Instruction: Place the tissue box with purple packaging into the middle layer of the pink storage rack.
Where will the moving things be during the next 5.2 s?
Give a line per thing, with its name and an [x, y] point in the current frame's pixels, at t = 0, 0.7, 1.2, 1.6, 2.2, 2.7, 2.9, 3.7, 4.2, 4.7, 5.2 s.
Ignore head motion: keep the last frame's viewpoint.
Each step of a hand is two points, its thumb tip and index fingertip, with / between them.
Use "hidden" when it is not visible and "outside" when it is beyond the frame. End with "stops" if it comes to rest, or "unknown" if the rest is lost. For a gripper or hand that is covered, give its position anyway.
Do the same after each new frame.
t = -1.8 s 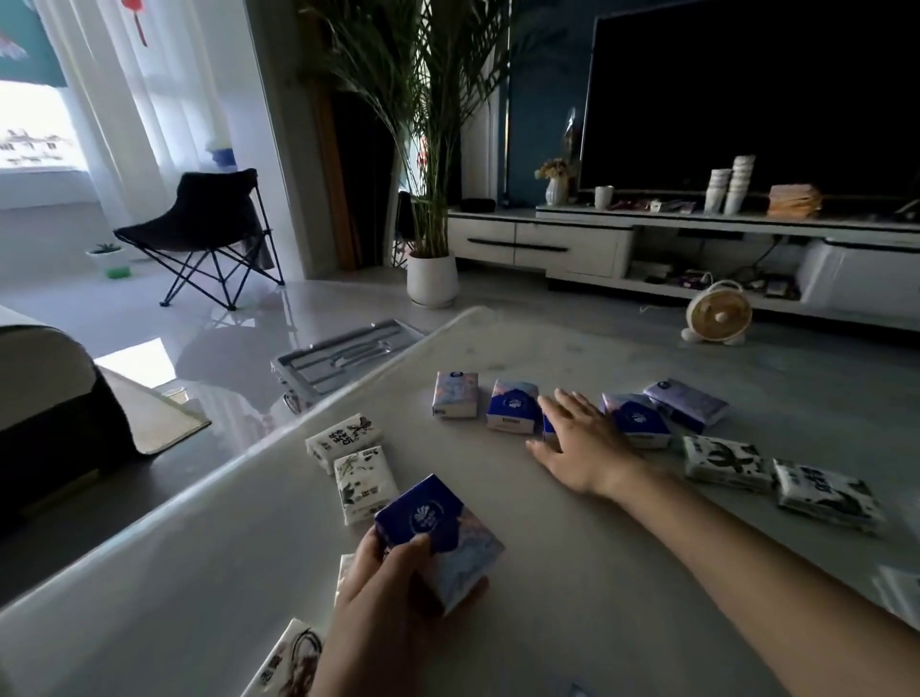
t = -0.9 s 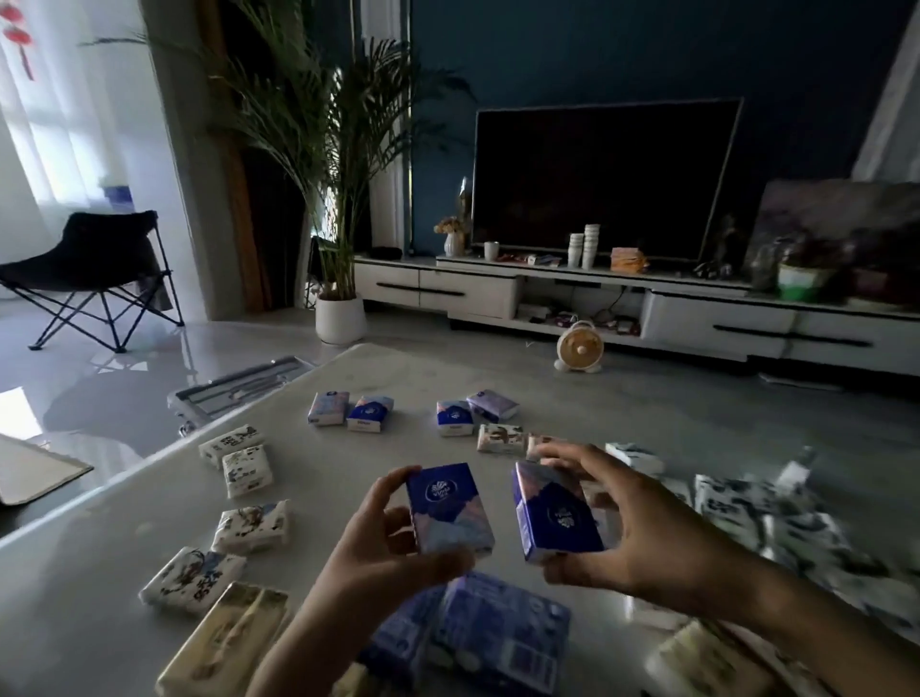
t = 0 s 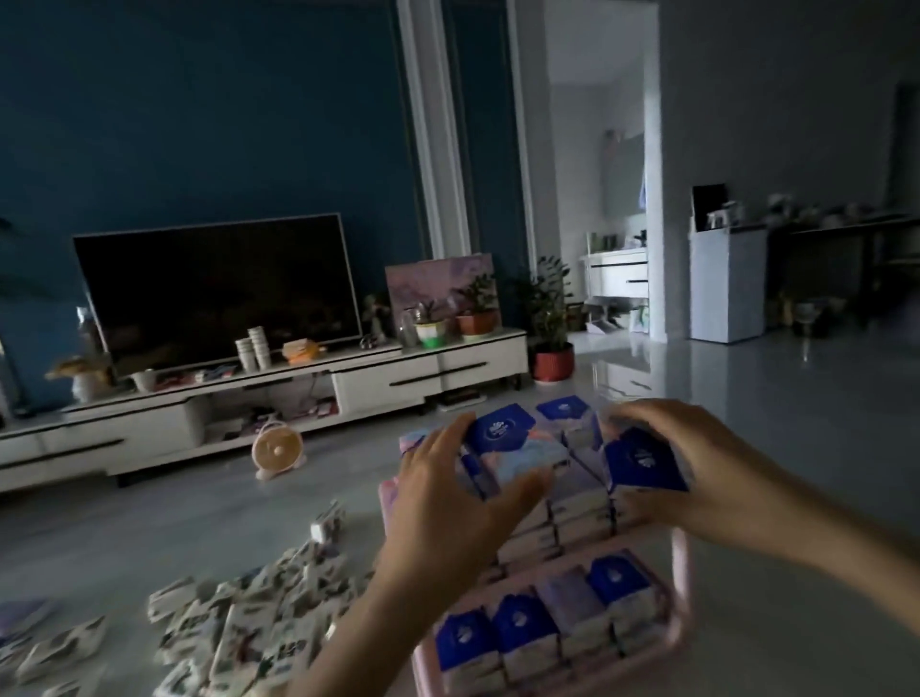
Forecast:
blue and pastel tissue pack: [515, 448] [566, 449] [514, 464] stops
blue and pastel tissue pack: [641, 463] [629, 446] [572, 452] stops
blue tissue pack with logo: outside outside outside outside outside outside outside outside outside outside [282, 494]
purple tissue pack: [17, 618] [17, 618] [17, 618] [17, 618] [17, 618] [17, 618] [17, 618] outside outside [56, 692] [451, 410]
left hand: [567, 477]/[487, 398] [588, 447]/[545, 401] [450, 422]/[461, 423] [368, 472]/[372, 482] outside outside outside outside outside outside [291, 517]/[281, 466]
right hand: [603, 503]/[587, 415] [616, 448]/[584, 398] [592, 409]/[580, 390] [581, 405]/[568, 381] outside outside outside outside outside outside [411, 475]/[393, 362]

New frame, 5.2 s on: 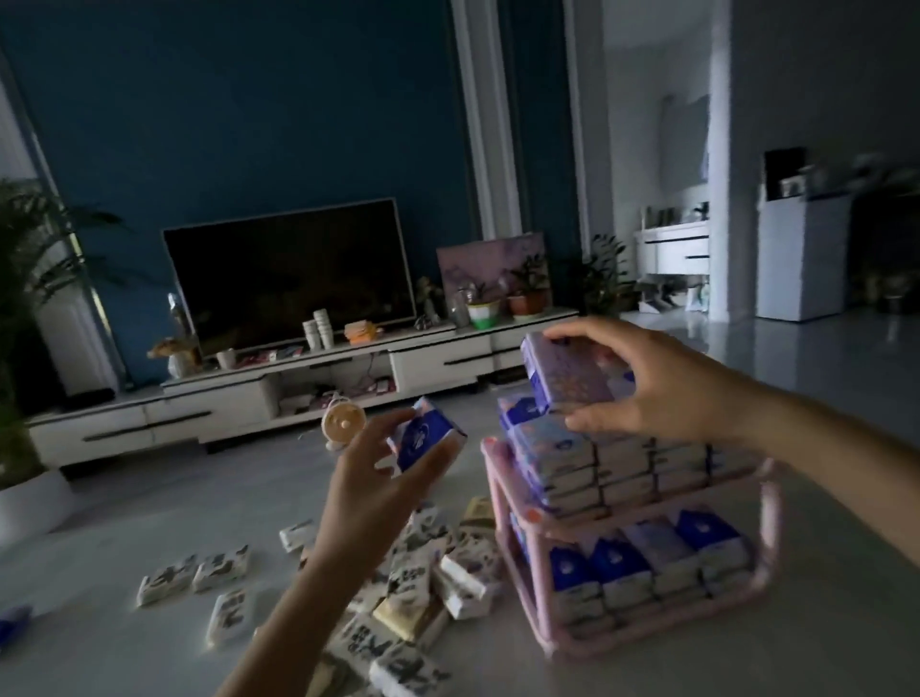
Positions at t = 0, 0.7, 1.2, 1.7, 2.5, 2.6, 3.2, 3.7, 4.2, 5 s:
blue tissue pack with logo: [425, 437] [528, 395] hidden hidden hidden hidden hidden hidden hidden hidden
pastel lilac tissue pack: outside outside outside outside outside outside [66, 679] [92, 684] [54, 690] [263, 409]
blue tissue pack with logo: [11, 628] [11, 628] [11, 628] [11, 628] [11, 628] [11, 614] [102, 653] [132, 664] [115, 663] [334, 371]
left hand: [456, 448]/[435, 411] [562, 396]/[533, 353] [358, 519]/[369, 505] outside outside outside outside/[70, 664] outside/[99, 626] outside/[40, 664] [306, 437]/[273, 374]
right hand: [554, 417]/[531, 326] [579, 399]/[555, 359] [491, 374]/[477, 373] [200, 585]/[191, 595] outside outside [78, 685]/[92, 653] [195, 681]/[182, 648] [95, 689]/[122, 622] [311, 402]/[319, 356]

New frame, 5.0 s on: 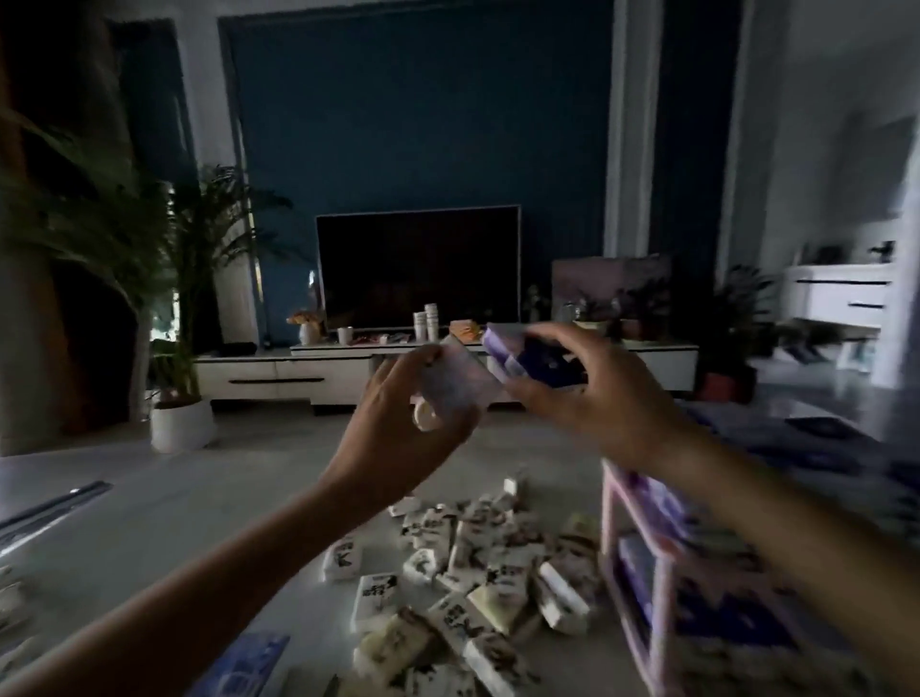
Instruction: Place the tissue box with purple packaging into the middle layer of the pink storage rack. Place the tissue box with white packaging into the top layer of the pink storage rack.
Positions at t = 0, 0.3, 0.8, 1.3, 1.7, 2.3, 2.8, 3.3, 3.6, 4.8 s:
pastel lilac tissue pack: [457, 379] [746, 357] [829, 402] [831, 418] stops
blue tissue pack with logo: [529, 356] [901, 340] [900, 417] [884, 427] stops
gold tissue pack: hidden hidden hidden hidden hidden outside outside outside [405, 685] [723, 449]
white ink-print tissue pack: hidden hidden hidden hidden hidden [460, 687] [460, 687] outside [514, 665] [806, 453]
left hand: [484, 413]/[459, 350] [762, 385]/[719, 329] [838, 425]/[805, 397] [736, 375]/[702, 372] [480, 541]/[502, 528] outside/[257, 689] outside/[409, 648] outside/[400, 670] outside/[415, 660] [821, 469]/[704, 429]
right hand: [500, 381]/[507, 340] [857, 351]/[865, 327] [856, 415]/[871, 417] [869, 385]/[843, 376] [649, 538]/[627, 562] outside/[438, 677] outside/[484, 636] outside/[461, 675] outside/[510, 641] [841, 451]/[812, 451]

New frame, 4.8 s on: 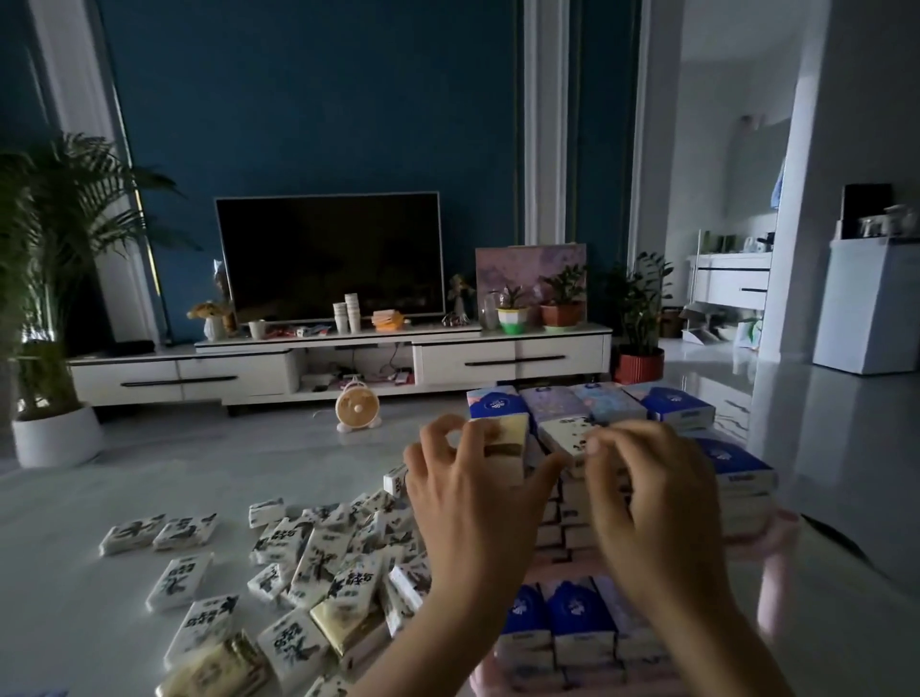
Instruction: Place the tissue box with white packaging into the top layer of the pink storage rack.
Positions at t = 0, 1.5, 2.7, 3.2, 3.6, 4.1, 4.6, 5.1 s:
gold tissue pack: [218, 671] [218, 671] outside [506, 419] [548, 392] [702, 392] [742, 430] [713, 438]
white ink-print tissue pack: hidden outside [413, 615] [682, 429] [640, 439] [646, 439] stops
left hand: [571, 457]/[493, 421] outside/[210, 642] outside/[314, 652] [555, 462]/[502, 371] [590, 421]/[544, 361] [748, 433]/[704, 333] [663, 448]/[641, 410] [664, 442]/[641, 403]
right hand: [589, 438]/[584, 437] outside/[307, 667] outside/[415, 622] [697, 446]/[714, 424] [638, 446]/[652, 440] [724, 380]/[726, 361] [770, 405]/[775, 402] [749, 419]/[744, 423]

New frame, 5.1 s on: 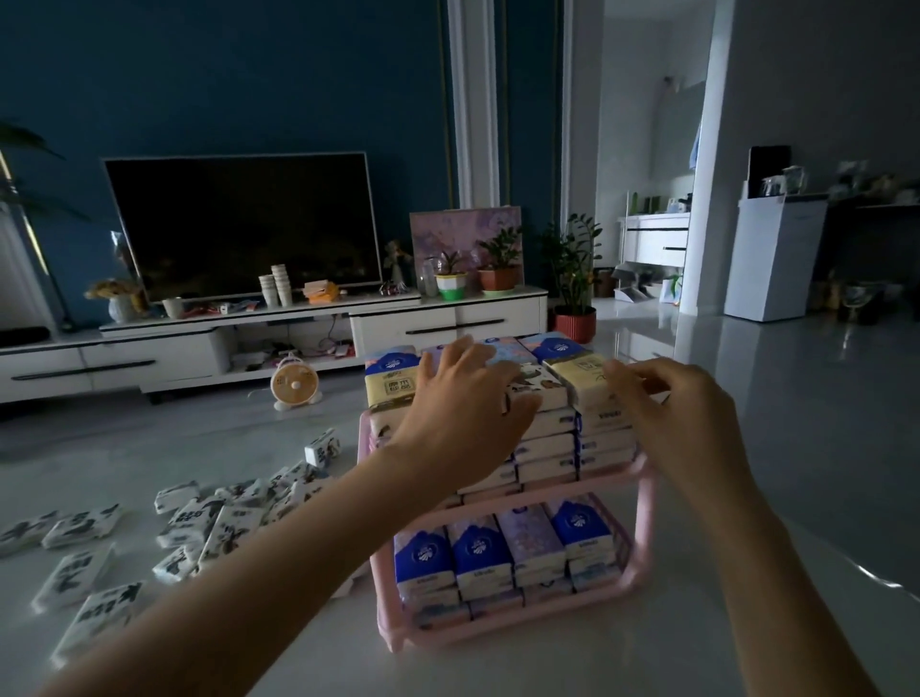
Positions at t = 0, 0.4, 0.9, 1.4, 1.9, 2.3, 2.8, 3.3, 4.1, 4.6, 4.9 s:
gold tissue pack: [589, 379] [607, 392] stops
white bamboo-print tissue pack: [216, 613] [216, 613] [216, 613] [216, 613] [217, 648] [217, 679] outside [229, 685] [340, 588] [320, 621] [323, 636]
white ink-print tissue pack: [98, 619] [98, 619] [98, 619] [98, 619] [88, 626] [90, 606] [213, 675] [303, 684] outside [360, 678] outside
pink storage rack: [506, 514] [506, 514] [506, 514] [506, 514] [506, 514] [506, 514] [506, 514] [506, 514] [525, 510] [520, 512] [517, 523]
left hand: [539, 386]/[525, 352] [423, 360]/[389, 331] [188, 516]/[194, 512] outside/[125, 685] [142, 682]/[140, 661] outside/[169, 646] outside/[134, 682] outside/[209, 647] [330, 628]/[313, 560] [304, 679]/[290, 596] outside/[286, 608]
right hand: [611, 358]/[615, 364] [604, 335]/[632, 330] [265, 575]/[260, 606] outside/[154, 641] [86, 628]/[88, 565] [57, 648]/[81, 569] outside/[190, 640] outside/[285, 646] outside/[382, 556] outside/[367, 595] outside/[376, 643]

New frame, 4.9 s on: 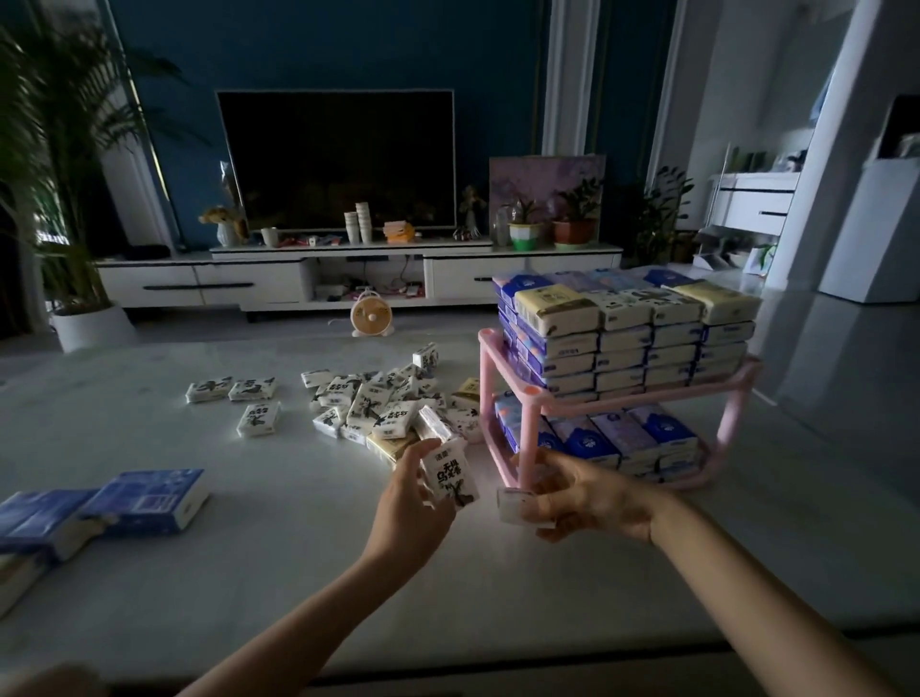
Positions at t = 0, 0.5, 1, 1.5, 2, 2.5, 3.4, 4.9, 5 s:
white bamboo-print tissue pack: [448, 476] [493, 501] [520, 531] [502, 539] [495, 537] [498, 539] [531, 558] [607, 544] [607, 544]
white ink-print tissue pack: [519, 506] [637, 590] [710, 678] [542, 557] [557, 507] [553, 502] [546, 511] stops
pink storage rack: [615, 410] [621, 456] [629, 475] [629, 475] [629, 475] [629, 475] [629, 475] [622, 481] [621, 481]
left hand: [450, 499]/[439, 440] [497, 523]/[497, 469] [518, 549]/[515, 503] [509, 560]/[501, 525] [490, 538]/[488, 507] [492, 535]/[489, 506] [523, 560]/[521, 520] [510, 546]/[534, 498] [517, 556]/[540, 501]
right hand: [520, 517]/[508, 468] [655, 604]/[603, 544] outside/[682, 658] [561, 523]/[542, 523] [565, 509]/[570, 475] [557, 508]/[556, 464] [546, 565]/[531, 499] [653, 558]/[663, 552] [655, 562]/[660, 557]

